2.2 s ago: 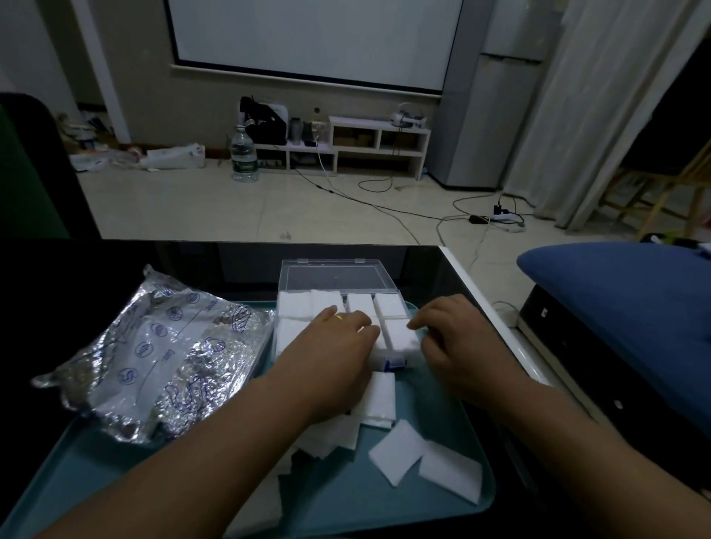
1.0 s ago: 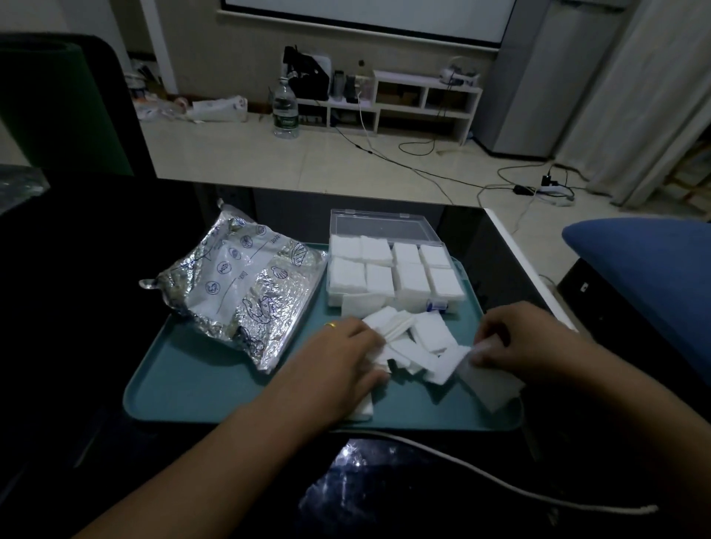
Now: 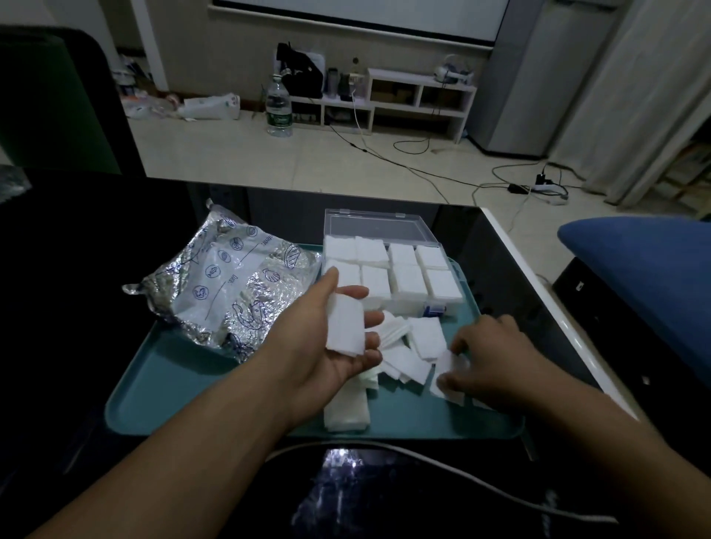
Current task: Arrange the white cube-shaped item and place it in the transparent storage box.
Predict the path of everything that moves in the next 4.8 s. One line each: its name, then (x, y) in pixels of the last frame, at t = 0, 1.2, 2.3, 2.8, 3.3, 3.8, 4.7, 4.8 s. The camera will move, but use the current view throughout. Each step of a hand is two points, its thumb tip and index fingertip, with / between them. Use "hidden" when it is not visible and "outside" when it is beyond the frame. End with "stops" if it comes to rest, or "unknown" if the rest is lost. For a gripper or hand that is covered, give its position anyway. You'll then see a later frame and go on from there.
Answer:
white cotton pad stack: (345, 325) (341, 324) (372, 350) (368, 352) (335, 335) (331, 335) (363, 340) (365, 337)
white cotton pad: (448, 377) (444, 409) (372, 350) (368, 352) (335, 335) (331, 335) hidden hidden
white cotton pad: (407, 362) (407, 362) hidden hidden (396, 370) (406, 351) (363, 339) (365, 335)
left hand: (341, 268)/(373, 294) (326, 280)/(370, 292) (364, 292)/(405, 315) (402, 342)/(418, 326) (335, 273)/(361, 303) (331, 277)/(359, 301) (338, 269)/(397, 306) (337, 271)/(395, 300)
right hand: (433, 378)/(450, 354) (426, 419)/(444, 379) (352, 393)/(355, 283) (356, 386)/(362, 268) (389, 382)/(401, 353) (397, 341)/(410, 351) (346, 379)/(356, 269) (345, 370)/(359, 261)

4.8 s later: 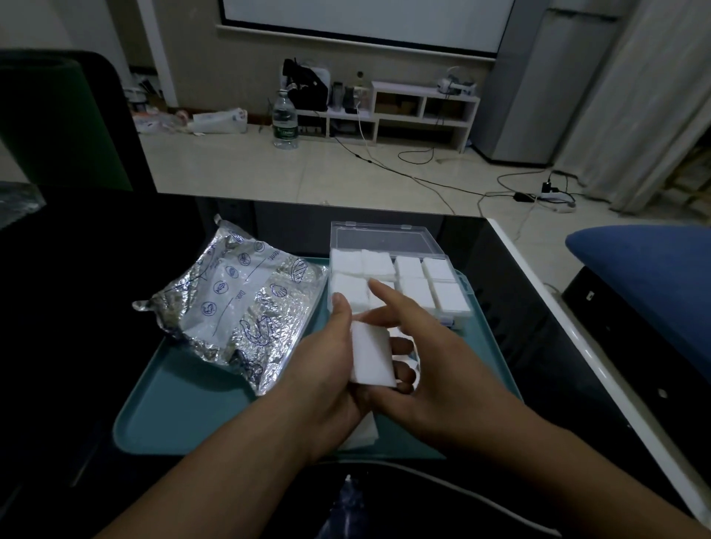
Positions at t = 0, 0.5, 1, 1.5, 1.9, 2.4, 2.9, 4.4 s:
white cotton pad stack: (372, 355) (382, 357) (375, 365) (370, 346) (369, 344) (398, 350) (388, 340) (402, 312)
left hand: (343, 287)/(402, 316) (365, 293)/(412, 318) (405, 339)/(412, 325) (404, 339)/(401, 318) (406, 340)/(404, 315) (395, 337)/(415, 346) (384, 326)/(397, 299) (395, 317)/(385, 280)
right hand: (353, 388)/(365, 278) (360, 395)/(369, 282) (356, 397)/(350, 293) (367, 399)/(352, 291) (358, 408)/(354, 292) (376, 383)/(382, 279) (403, 325)/(396, 368) (410, 313)/(394, 317)

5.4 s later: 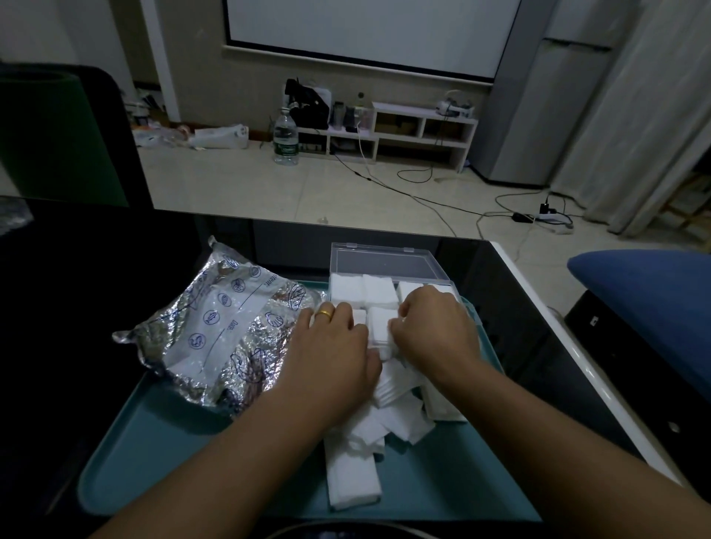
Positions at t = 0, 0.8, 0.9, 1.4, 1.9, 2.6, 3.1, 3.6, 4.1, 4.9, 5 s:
white cotton pad stack: (401, 416) (401, 416) (401, 416) (401, 416) (401, 416) (401, 416) (411, 423) (405, 386) (378, 370) (347, 358) (340, 358)
left hand: (375, 345)/(359, 341) (380, 344)/(367, 325) (383, 349)/(376, 323) (377, 355)/(382, 312) (377, 339)/(380, 301) (396, 431)/(391, 390) (392, 424)/(389, 378) (418, 346)/(430, 367) (369, 334)/(401, 348) (336, 315)/(379, 327) (330, 315)/(372, 328)
right hand: (396, 315)/(400, 318) (383, 302)/(391, 310) (388, 302)/(391, 306) (404, 353)/(388, 334) (420, 337)/(401, 317) (390, 430)/(393, 378) (415, 399)/(408, 398) (433, 359)/(419, 370) (371, 422)/(400, 319) (416, 384)/(412, 347) (401, 420)/(396, 380)

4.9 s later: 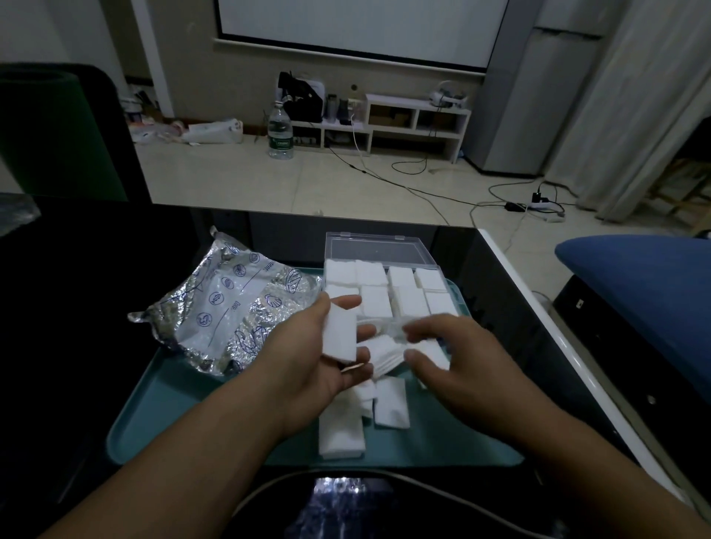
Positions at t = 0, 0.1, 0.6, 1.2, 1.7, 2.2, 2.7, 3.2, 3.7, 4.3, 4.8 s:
white cotton pad stack: (340, 332) (333, 333) (330, 336) (333, 341) (359, 343) (365, 353) (374, 355) (375, 341) (382, 328) (388, 339) (392, 331)
white cotton pad: (391, 402) (391, 402) (389, 399) (393, 402) (367, 336) (366, 350) (380, 352) hidden hidden hidden hidden
left hand: (329, 292)/(367, 302) (323, 292)/(361, 304) (319, 295)/(357, 308) (324, 301)/(358, 316) (339, 305)/(372, 308) (347, 304)/(385, 314) (366, 303)/(399, 324) (362, 307)/(402, 317) (372, 305)/(405, 313) (383, 314)/(410, 319) (397, 315)/(414, 318)
right hand: (400, 351)/(396, 319) (387, 383)/(384, 350) (376, 409)/(382, 362) (387, 408)/(393, 396) (377, 340)/(382, 328) (349, 379)/(359, 289) (356, 390)/(361, 294) (363, 376)/(373, 282) (374, 361)/(390, 272) (376, 372)/(392, 341) (402, 328)/(405, 310)

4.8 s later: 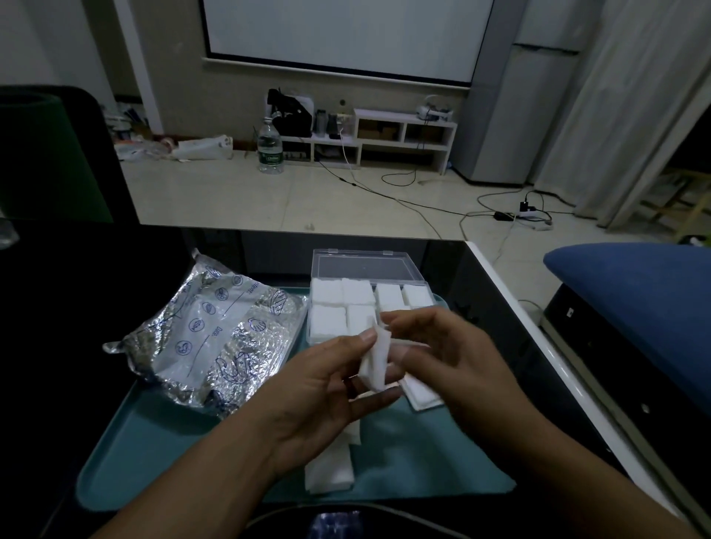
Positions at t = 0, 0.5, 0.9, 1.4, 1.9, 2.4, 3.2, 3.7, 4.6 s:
white cotton pad stack: (377, 355) (384, 333) (383, 333) (384, 326) (385, 330) (391, 337) (391, 291) stops
left hand: (379, 340)/(398, 340) (382, 320)/(409, 316) (381, 319)/(402, 320) (373, 316)/(401, 315) (388, 321)/(408, 320) (390, 328)/(409, 335) (372, 284)/(370, 290) (374, 292)/(372, 292) (378, 293)/(365, 284)
right hand: (384, 353)/(388, 334) (409, 322)/(388, 314) (386, 338)/(385, 281) (368, 366)/(382, 277) (370, 371)/(378, 271) (398, 331)/(389, 342) (396, 281)/(408, 281) (395, 287)/(408, 279) (396, 292)/(412, 291)

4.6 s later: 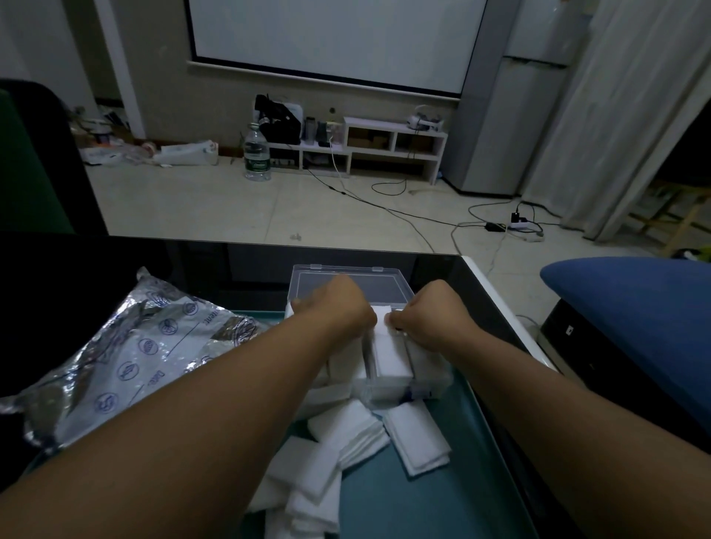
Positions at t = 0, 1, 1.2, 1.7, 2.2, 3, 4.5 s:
white cotton pad: (303, 466) (303, 466) (303, 466) (303, 466) (341, 481) (392, 462) (363, 434)
white cotton pad: (268, 493) (268, 493) (268, 493) hidden hidden (310, 408) (291, 430)
left hand: (366, 320)/(351, 308) (411, 335)/(396, 293) (386, 366)/(383, 316) (307, 525)/(302, 485) (323, 482)/(337, 448) (299, 431)/(283, 433) (271, 377)/(330, 396)
right hand: (387, 317)/(405, 316) (438, 330)/(424, 314) (440, 373)/(426, 355) (327, 511)/(321, 433) (333, 519)/(333, 469) (425, 422)/(431, 461) (367, 430)/(360, 391)

